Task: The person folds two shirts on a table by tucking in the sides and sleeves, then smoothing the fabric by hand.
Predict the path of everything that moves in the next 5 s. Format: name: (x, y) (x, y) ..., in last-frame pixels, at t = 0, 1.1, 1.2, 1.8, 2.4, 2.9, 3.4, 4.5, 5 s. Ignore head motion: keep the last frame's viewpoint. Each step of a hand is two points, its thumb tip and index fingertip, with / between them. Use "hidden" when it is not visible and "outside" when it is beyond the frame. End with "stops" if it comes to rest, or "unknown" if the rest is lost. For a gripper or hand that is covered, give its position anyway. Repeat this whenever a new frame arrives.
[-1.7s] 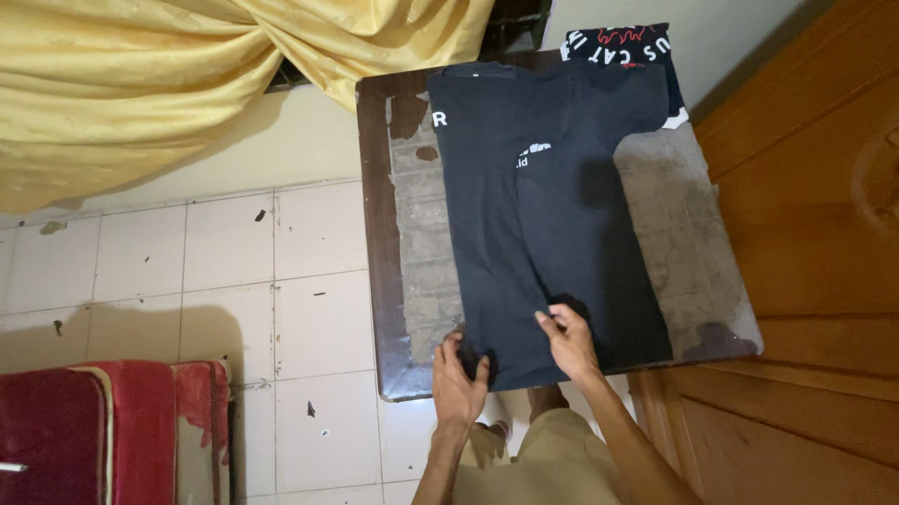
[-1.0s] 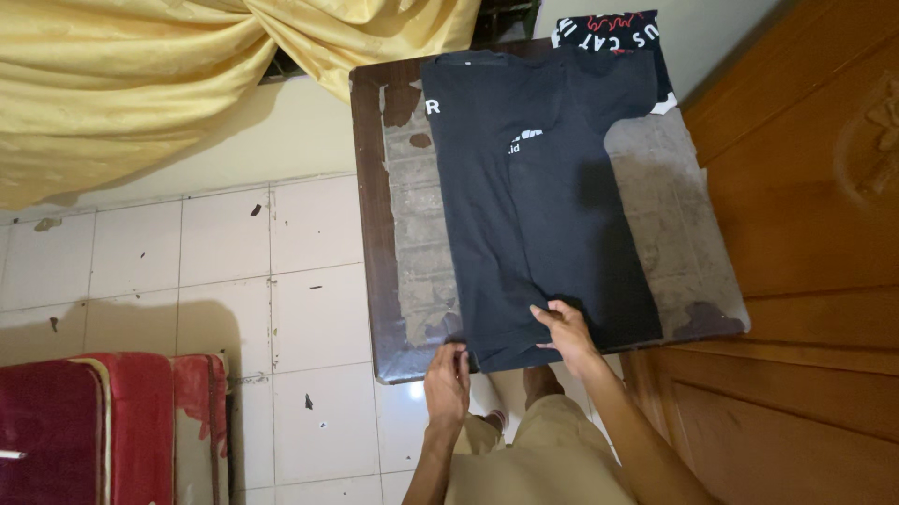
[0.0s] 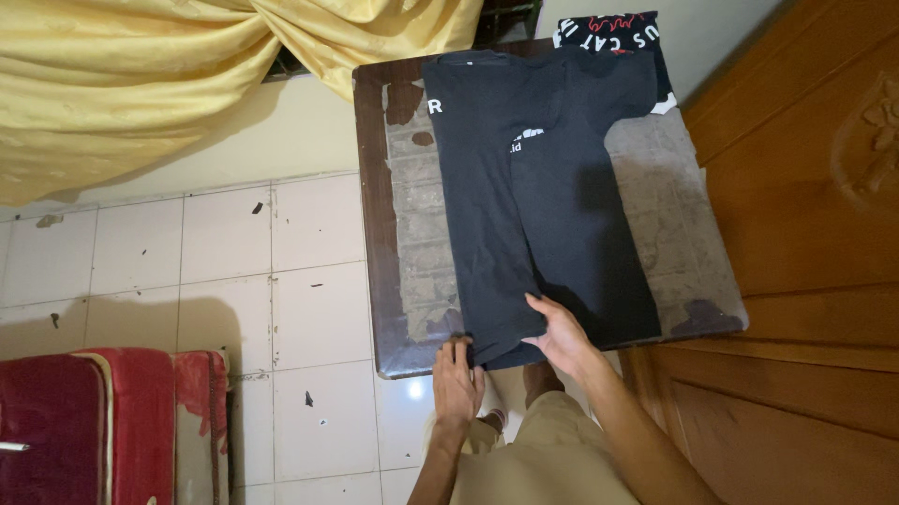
dark navy T-shirt: (541, 210) (538, 206) (540, 208) (543, 201) (548, 204) (550, 200) (548, 195) (552, 191) (554, 175)
left hand: (477, 368)/(469, 336) (468, 370)/(465, 343) (470, 367)/(464, 345) (511, 266)/(505, 258) (523, 156)/(502, 152) (521, 147)/(513, 153) (533, 177)/(515, 149) (539, 93)/(543, 74) (559, 79)/(577, 71)
right hand: (529, 297)/(511, 293) (532, 323)/(546, 329) (532, 327)/(550, 334) (525, 291)/(539, 293) (532, 287)/(546, 290) (534, 292)/(552, 294) (566, 198)/(572, 209) (557, 124)/(573, 129) (559, 113)/(568, 102)

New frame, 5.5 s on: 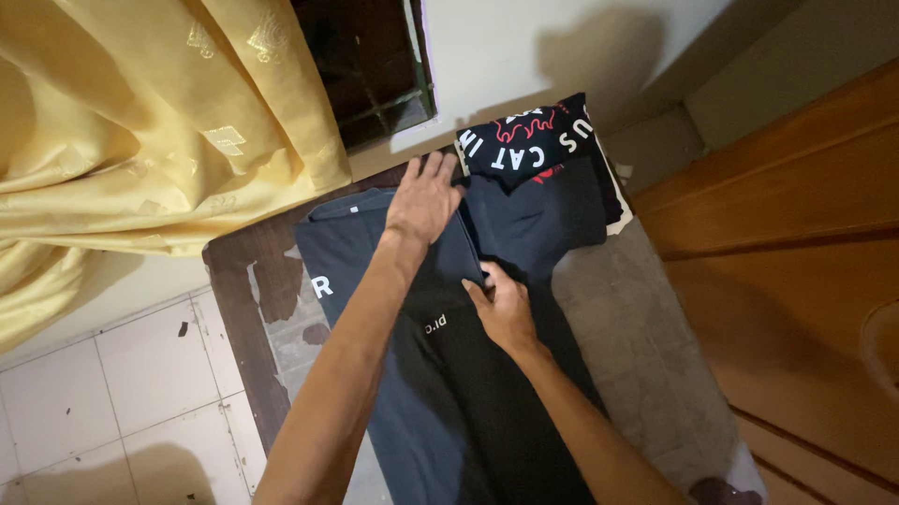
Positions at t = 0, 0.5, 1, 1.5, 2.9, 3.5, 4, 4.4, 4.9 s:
dark navy T-shirt: (478, 379) (475, 375) (474, 373) (479, 372) (460, 404) (425, 412) (414, 411) (406, 399) (397, 395)
left hand: (457, 196)/(450, 188) (438, 228)/(432, 216) (468, 250)/(436, 209) (469, 248)/(430, 207) (385, 237)/(382, 234) (294, 282)/(313, 266) (269, 308)/(293, 282) (281, 340)/(305, 314) (237, 334)/(260, 306)
right hand: (465, 281)/(475, 266) (473, 281)/(488, 271) (548, 266)/(566, 257) (572, 237)/(581, 249) (522, 394)/(529, 374) (447, 419)/(442, 385) (434, 360)/(443, 328) (383, 255)/(397, 212) (373, 245)/(402, 204)

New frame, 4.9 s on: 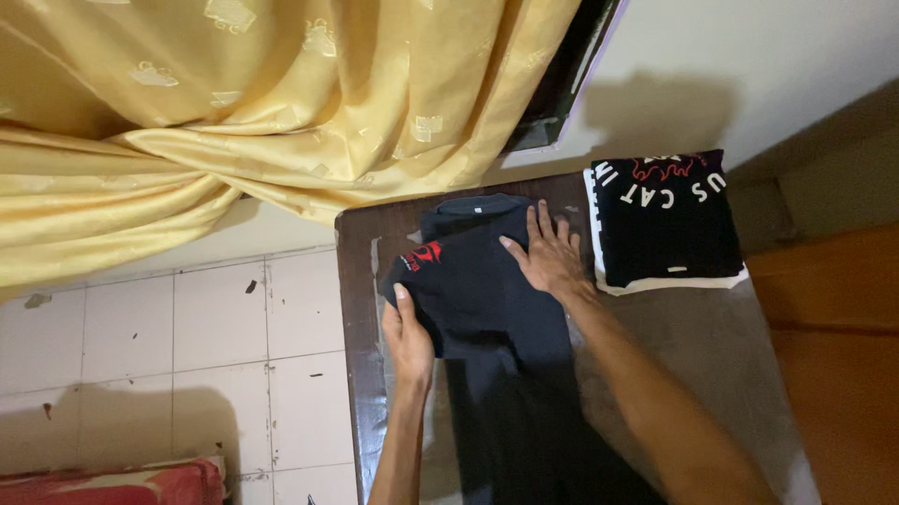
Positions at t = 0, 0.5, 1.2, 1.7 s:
left hand: (398, 288)/(410, 269) (388, 272)/(393, 262) (396, 283)/(398, 277) (418, 329)/(369, 317)
right hand: (504, 239)/(534, 208) (504, 236)/(532, 204) (499, 296)/(518, 252) (518, 347)/(549, 300)

